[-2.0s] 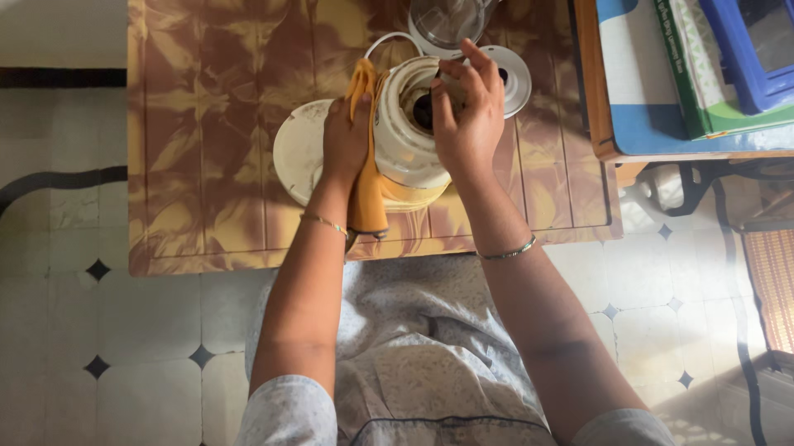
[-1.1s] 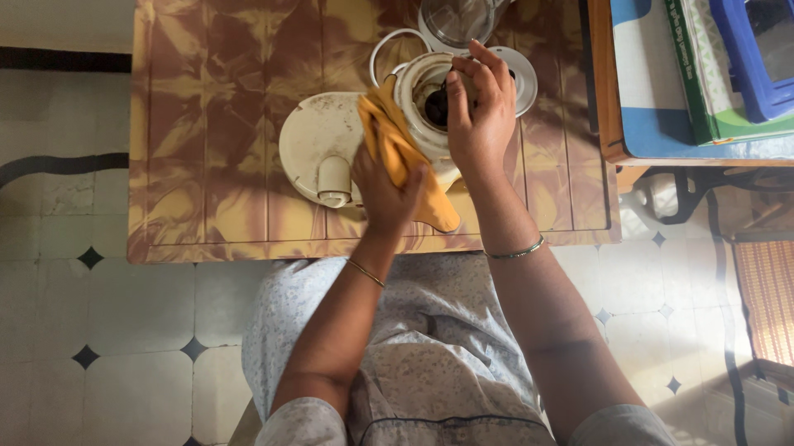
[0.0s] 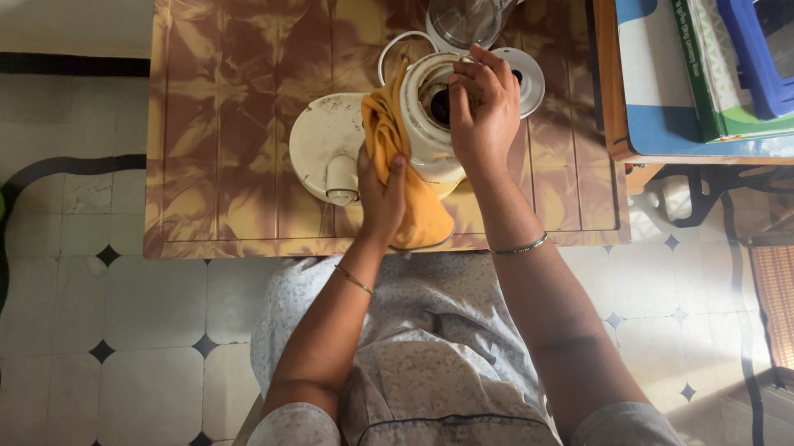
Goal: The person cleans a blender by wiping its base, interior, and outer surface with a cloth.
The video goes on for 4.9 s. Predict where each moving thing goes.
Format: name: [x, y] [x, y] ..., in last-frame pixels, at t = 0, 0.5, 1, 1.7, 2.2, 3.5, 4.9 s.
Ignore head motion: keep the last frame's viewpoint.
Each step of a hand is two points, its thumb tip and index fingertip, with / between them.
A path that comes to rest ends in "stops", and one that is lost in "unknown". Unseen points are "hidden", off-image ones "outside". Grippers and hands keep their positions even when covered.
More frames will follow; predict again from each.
orange cloth: [403, 167] [396, 119] [393, 163] [390, 127] [409, 128] [446, 226] [432, 164]
left hand: [400, 155]/[386, 132] [395, 63]/[407, 63] [389, 153]/[384, 137] [381, 80]/[385, 73] [405, 121]/[390, 97] [396, 214]/[409, 199] [421, 65]/[423, 37]
right hand: [457, 78]/[458, 71] [458, 79]/[457, 69] [457, 77]/[456, 70] [455, 74]/[452, 65] [453, 76]/[452, 65] [488, 225]/[485, 228] [413, 182]/[419, 165]

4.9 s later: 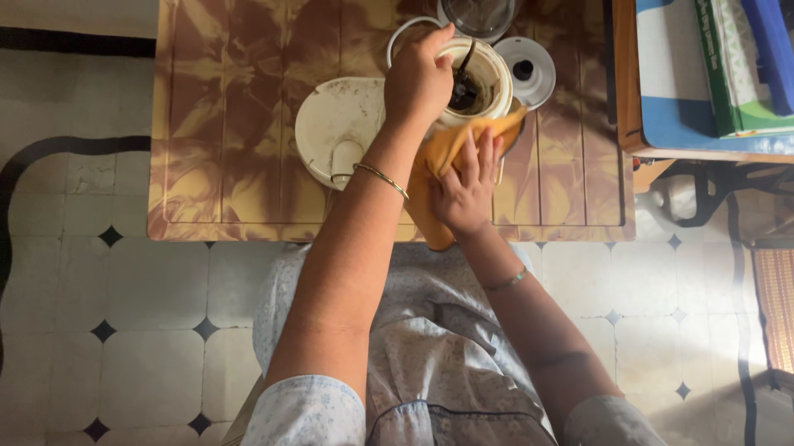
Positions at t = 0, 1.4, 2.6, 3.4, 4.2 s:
orange cloth: [453, 155] [507, 97] [444, 185] [413, 207] [420, 214]
cream blender base: [409, 126] [407, 112] [425, 115] [430, 112] [423, 117]
left hand: [446, 52]/[450, 22] [426, 66]/[431, 38] [425, 82]/[436, 76] stops
right hand: [432, 173]/[439, 156] [496, 27]/[482, 28] [479, 162]/[489, 149] [438, 185]/[461, 162] [441, 194]/[465, 162]

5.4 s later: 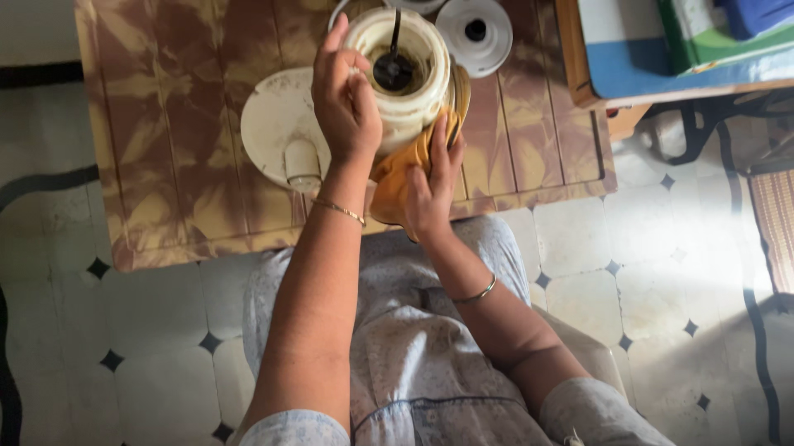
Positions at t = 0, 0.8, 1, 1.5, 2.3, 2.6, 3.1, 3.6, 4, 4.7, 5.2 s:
orange cloth: [399, 176] [386, 223] [395, 213] [385, 229] [411, 156] [398, 192] [428, 136] [424, 159] [411, 167] [377, 198] [401, 236]
cream blender base: [362, 114] [359, 119] [357, 119] [359, 117] [354, 120] [351, 121] [350, 122] [352, 124] [356, 129] [347, 132] [356, 131]
left hand: [353, 80]/[364, 75] [356, 81]/[364, 75] [356, 83]/[364, 78] [354, 83]/[363, 79] [352, 80]/[360, 75] [349, 82]/[356, 80] [351, 82]/[357, 76] [361, 79]/[357, 75] [395, 96]/[363, 74] [405, 127]/[360, 80] [375, 189]/[332, 121]
right hand: [418, 175]/[443, 123] [397, 203]/[418, 166] [419, 185]/[432, 156] [401, 216]/[411, 173] [416, 169]/[442, 119] [418, 182]/[431, 144] [456, 115]/[446, 80] [399, 186]/[387, 168] [369, 204]/[355, 185] [356, 205]/[339, 187] [407, 214]/[393, 195]

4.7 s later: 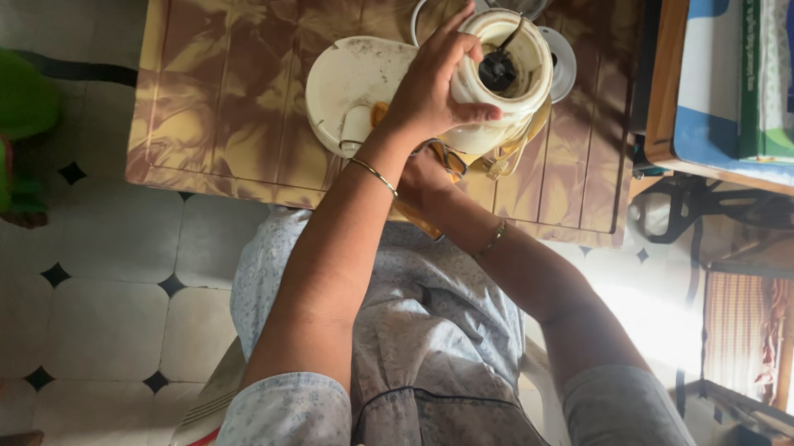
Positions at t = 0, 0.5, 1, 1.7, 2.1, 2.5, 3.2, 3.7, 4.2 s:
orange cloth: [416, 180] [440, 223] [394, 179] [394, 170] [362, 170] [366, 181] [402, 191] [424, 203] [395, 170]
cream blender base: [440, 104] [459, 106] [484, 112] [496, 106] [486, 105] [487, 106] [503, 94] [504, 117] [504, 119]
left hand: [502, 119]/[474, 58] [459, 168]/[434, 87] [415, 188]/[409, 165] [434, 194]/[436, 192] [407, 188]/[411, 185] [414, 192]/[419, 186] [413, 172]/[412, 165] [449, 197]/[425, 188] [378, 118]/[359, 109]
right hand: [393, 179]/[381, 156] [453, 204]/[448, 181] [520, 117]/[534, 98] [513, 97]/[517, 75] [510, 100]/[510, 88] [511, 103]/[511, 90] [516, 100]/[527, 99] [540, 103]/[552, 126] [539, 116]/[553, 131]

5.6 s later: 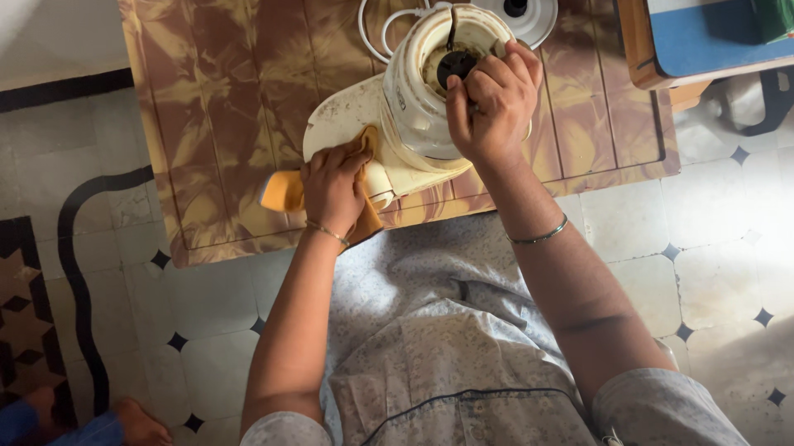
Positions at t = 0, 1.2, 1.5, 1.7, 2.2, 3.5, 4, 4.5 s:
orange cloth: [325, 186] [519, 186] [524, 185] [524, 181] [475, 112] [461, 78] [462, 50] [455, 50]
cream blender base: [414, 111] [422, 111] [419, 131] [425, 137] [396, 89] [405, 119] [414, 122] [412, 123]
left hand: [359, 174]/[371, 154] [497, 114]/[467, 88] [494, 132]/[449, 120] [481, 88]/[432, 83] outside [418, 18]/outside [397, 42]/[406, 11] [400, 40]/[405, 10]
right hand: [455, 78]/[469, 99] [530, 189]/[541, 145] [533, 190]/[539, 146] [531, 187]/[541, 144] [449, 145]/[479, 99] [448, 118]/[498, 62] [456, 27]/outside [451, 28]/outside

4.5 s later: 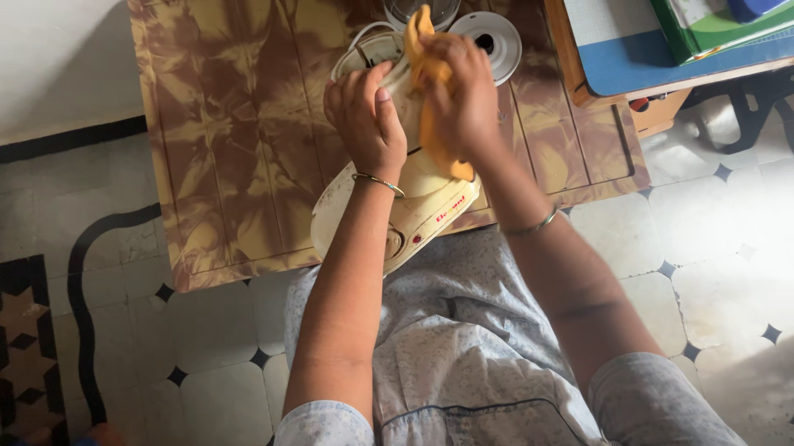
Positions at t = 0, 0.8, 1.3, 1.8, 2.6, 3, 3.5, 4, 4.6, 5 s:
orange cloth: [433, 97] [447, 106] [461, 131] [454, 152] [454, 172] [468, 170] [442, 115] [443, 132] [456, 190] [465, 190]
left hand: [384, 91]/[389, 67] [398, 95]/[397, 67] [397, 93]/[396, 66] [393, 92]/[391, 67] [394, 90]/[392, 68] [399, 97]/[397, 73] [402, 91]/[398, 67] [403, 94]/[401, 72] [408, 90]/[402, 75] [416, 84]/[393, 68]
right hand: [428, 79]/[424, 43] [439, 69]/[456, 23] [460, 99]/[462, 75] [453, 133]/[454, 112] [432, 191]/[437, 172] [474, 145]/[476, 130] [446, 92]/[452, 74] [446, 111]/[451, 92] [462, 170]/[471, 155] [476, 165]/[479, 154]

